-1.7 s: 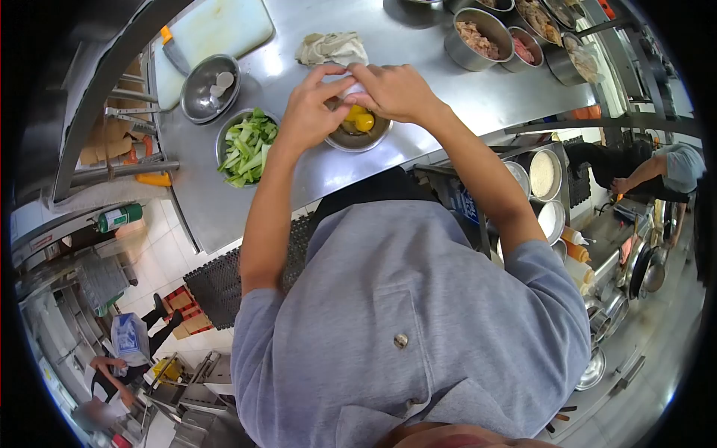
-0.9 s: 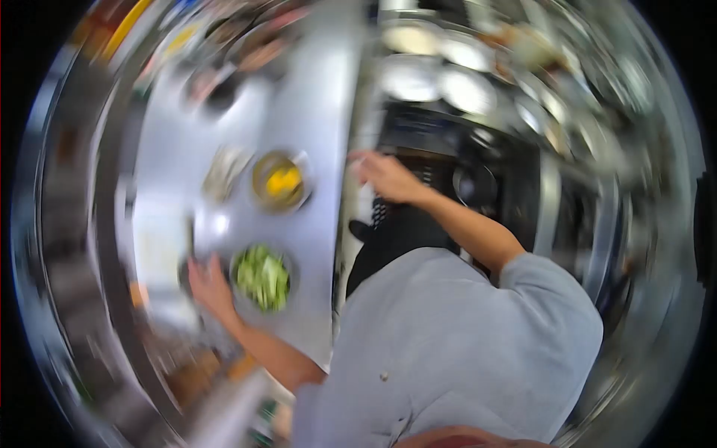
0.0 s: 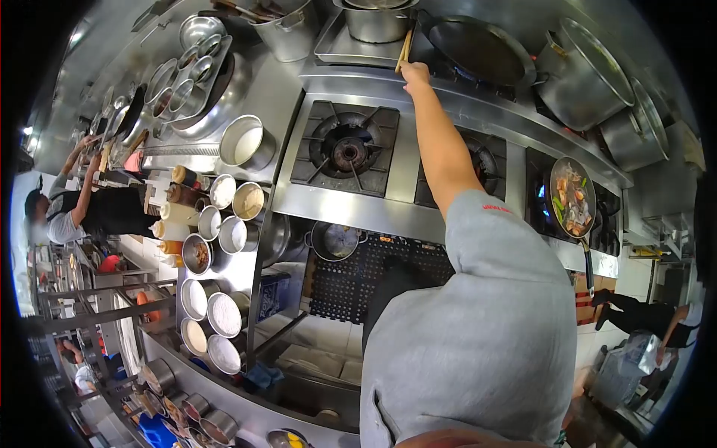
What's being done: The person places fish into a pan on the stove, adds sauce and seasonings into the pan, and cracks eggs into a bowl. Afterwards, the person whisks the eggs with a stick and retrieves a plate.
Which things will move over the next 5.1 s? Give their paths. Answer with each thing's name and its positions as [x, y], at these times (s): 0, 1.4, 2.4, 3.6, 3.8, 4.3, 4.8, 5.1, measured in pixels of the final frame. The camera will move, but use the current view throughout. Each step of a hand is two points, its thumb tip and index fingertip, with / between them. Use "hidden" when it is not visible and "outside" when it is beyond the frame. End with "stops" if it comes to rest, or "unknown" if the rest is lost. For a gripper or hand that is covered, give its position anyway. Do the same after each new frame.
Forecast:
small steel bowl of eggs: [287, 440] [383, 254] [464, 285] [469, 290] [469, 291] [469, 292] [450, 284] [447, 282]
long wooden stick: [404, 52] [480, 331] [488, 366] [487, 368] [485, 370] [482, 361] [473, 339] [467, 341]
left hand: [299, 429]/[292, 429] [360, 258]/[352, 258] [446, 283]/[443, 281] [453, 285]/[451, 283] [454, 286]/[451, 283] [455, 288]/[452, 283] [436, 278]/[433, 275] [433, 278]/[429, 273]
right hand: [400, 62]/[405, 69] [480, 340]/[482, 329] [486, 363]/[487, 349] [487, 364]/[487, 354] [485, 364]/[483, 355] [484, 360]/[485, 353] [476, 349]/[477, 341] [477, 345]/[479, 338]

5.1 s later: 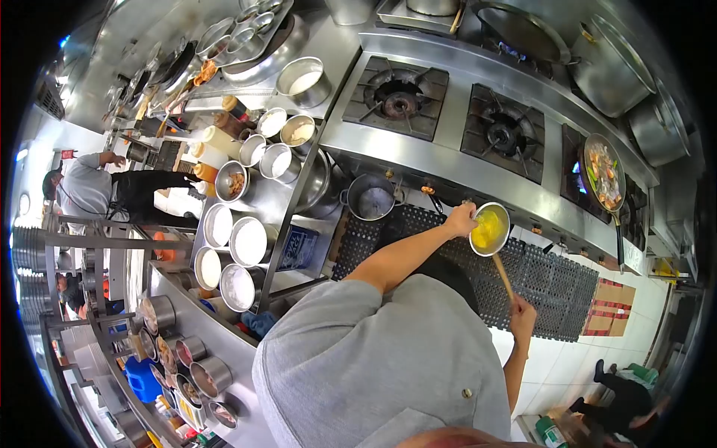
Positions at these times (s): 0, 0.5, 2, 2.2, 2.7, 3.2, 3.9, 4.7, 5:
small steel bowl of eggs: [488, 228] [492, 232] [486, 231] [483, 228] [482, 228] [482, 231] [463, 218] [473, 217] [474, 215]
long wooden stick: [509, 289] [512, 289] [512, 290] [509, 291] [511, 290] [513, 284] [505, 269] [503, 281] [508, 279]
left hand: [475, 224]/[471, 219] [478, 226]/[474, 223] [470, 225]/[467, 222] [468, 224]/[463, 221] [467, 224]/[462, 221] [470, 227]/[468, 223] [448, 215]/[440, 214] [456, 216]/[454, 213] [456, 214]/[452, 212]
right hand: [515, 303]/[516, 296] [517, 305]/[518, 296] [511, 302]/[510, 294] [512, 300]/[511, 293] [507, 301]/[506, 294] [511, 297]/[510, 288] [511, 279]/[509, 271] stops

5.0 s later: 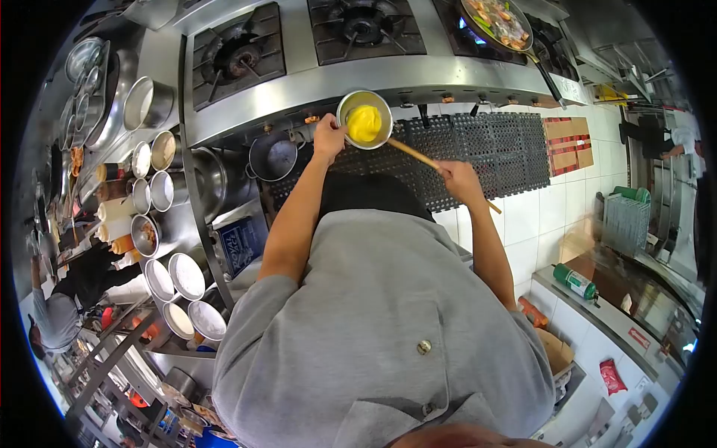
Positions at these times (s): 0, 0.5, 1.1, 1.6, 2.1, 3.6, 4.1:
small steel bowl of eggs: [364, 119] [369, 121] [361, 107] [289, 60] [200, 73] [368, 71] [368, 68]
long wooden stick: [435, 165] [436, 171] [444, 151] [389, 66] outside hidden outside
left hand: [346, 128]/[340, 128] [350, 128]/[344, 129] [341, 115]/[333, 117] [267, 76]/[259, 78] [185, 95]/[178, 101] [359, 87]/[352, 86] [351, 91]/[350, 96]
right hand: [440, 169]/[434, 162] [442, 174]/[435, 168] [453, 161]/[446, 151] [409, 71]/[401, 62] outside [472, 147]/[468, 143] [467, 153]/[462, 148]

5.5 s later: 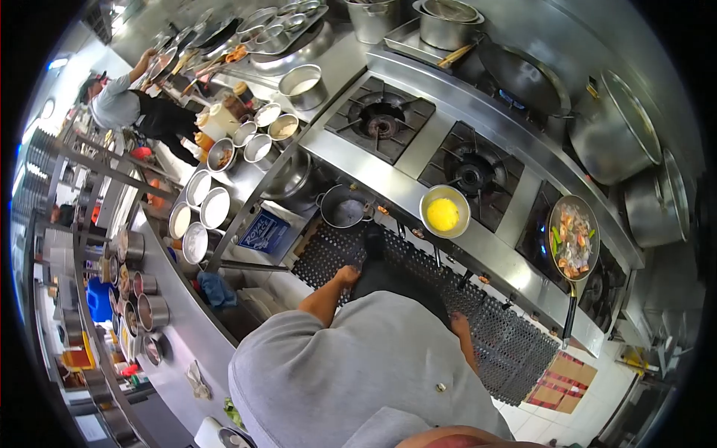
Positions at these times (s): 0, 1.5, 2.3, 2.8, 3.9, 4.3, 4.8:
right hand: [451, 317]/[451, 315] [439, 338]/[440, 336] [446, 326]/[446, 327] [443, 332]/[444, 331] [447, 331]/[448, 327] stops

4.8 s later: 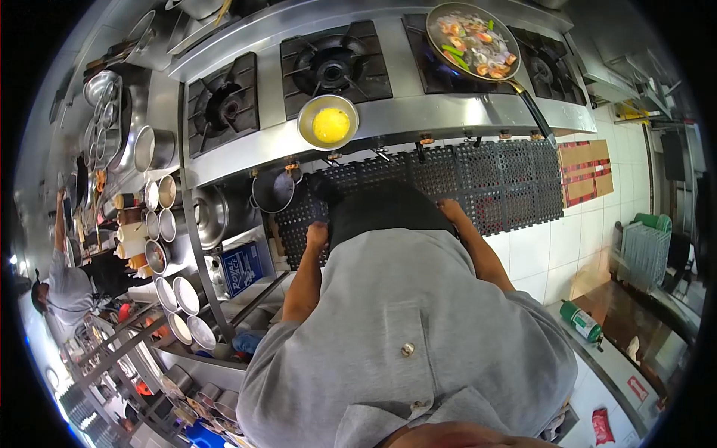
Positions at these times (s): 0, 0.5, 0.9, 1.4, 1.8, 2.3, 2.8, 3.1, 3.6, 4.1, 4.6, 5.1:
small steel bowl of eggs: [328, 122] [327, 123] [302, 131] [279, 132] [279, 130] hidden hidden hidden hidden hidden hidden hidden
left hand: [325, 223]/[326, 223] [317, 143]/[314, 148] [287, 149]/[281, 153] [261, 152]/[261, 152] [262, 161]/[271, 168] [350, 185]/[347, 181] [453, 230]/[450, 225] [430, 215]/[431, 213] [471, 221]/[471, 218] [498, 235]/[498, 232] [536, 279]/[534, 274] [538, 358]/[536, 351]
right hand: [435, 206]/[436, 204] [444, 218]/[445, 219] [426, 243]/[428, 243] [384, 261]/[387, 259] [368, 278]/[373, 277] [391, 292]/[396, 287] [392, 314]/[394, 310] [408, 318]/[410, 315] [407, 300]/[406, 297] [433, 282]/[429, 277] [494, 355]/[493, 350] [474, 375]/[470, 372]

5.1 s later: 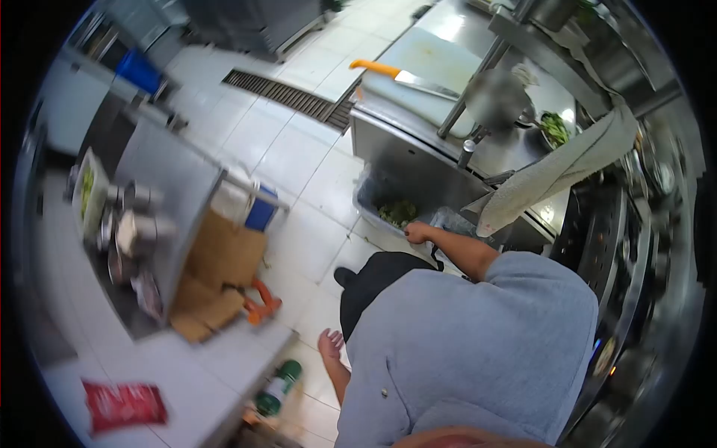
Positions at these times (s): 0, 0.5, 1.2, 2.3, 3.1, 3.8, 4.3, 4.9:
white ceramic bowl: hidden hidden hidden [428, 48] [444, 49] [385, 2] [511, 29] outside
left hand: [327, 328]/[329, 327] [252, 148]/[254, 148] [270, 90]/[270, 95] [304, 36]/[307, 43] [281, 44]/[279, 49] [306, 31]/[305, 34] [328, 24]/[327, 27] [331, 29]/[329, 33]
right hand: [406, 240]/[404, 235] [353, 189]/[353, 186] [330, 15]/[332, 18] [374, 52]/[380, 56] [449, 56]/[451, 62] [377, 17]/[385, 24] [503, 44]/[509, 50] [453, 0]/[460, 4]

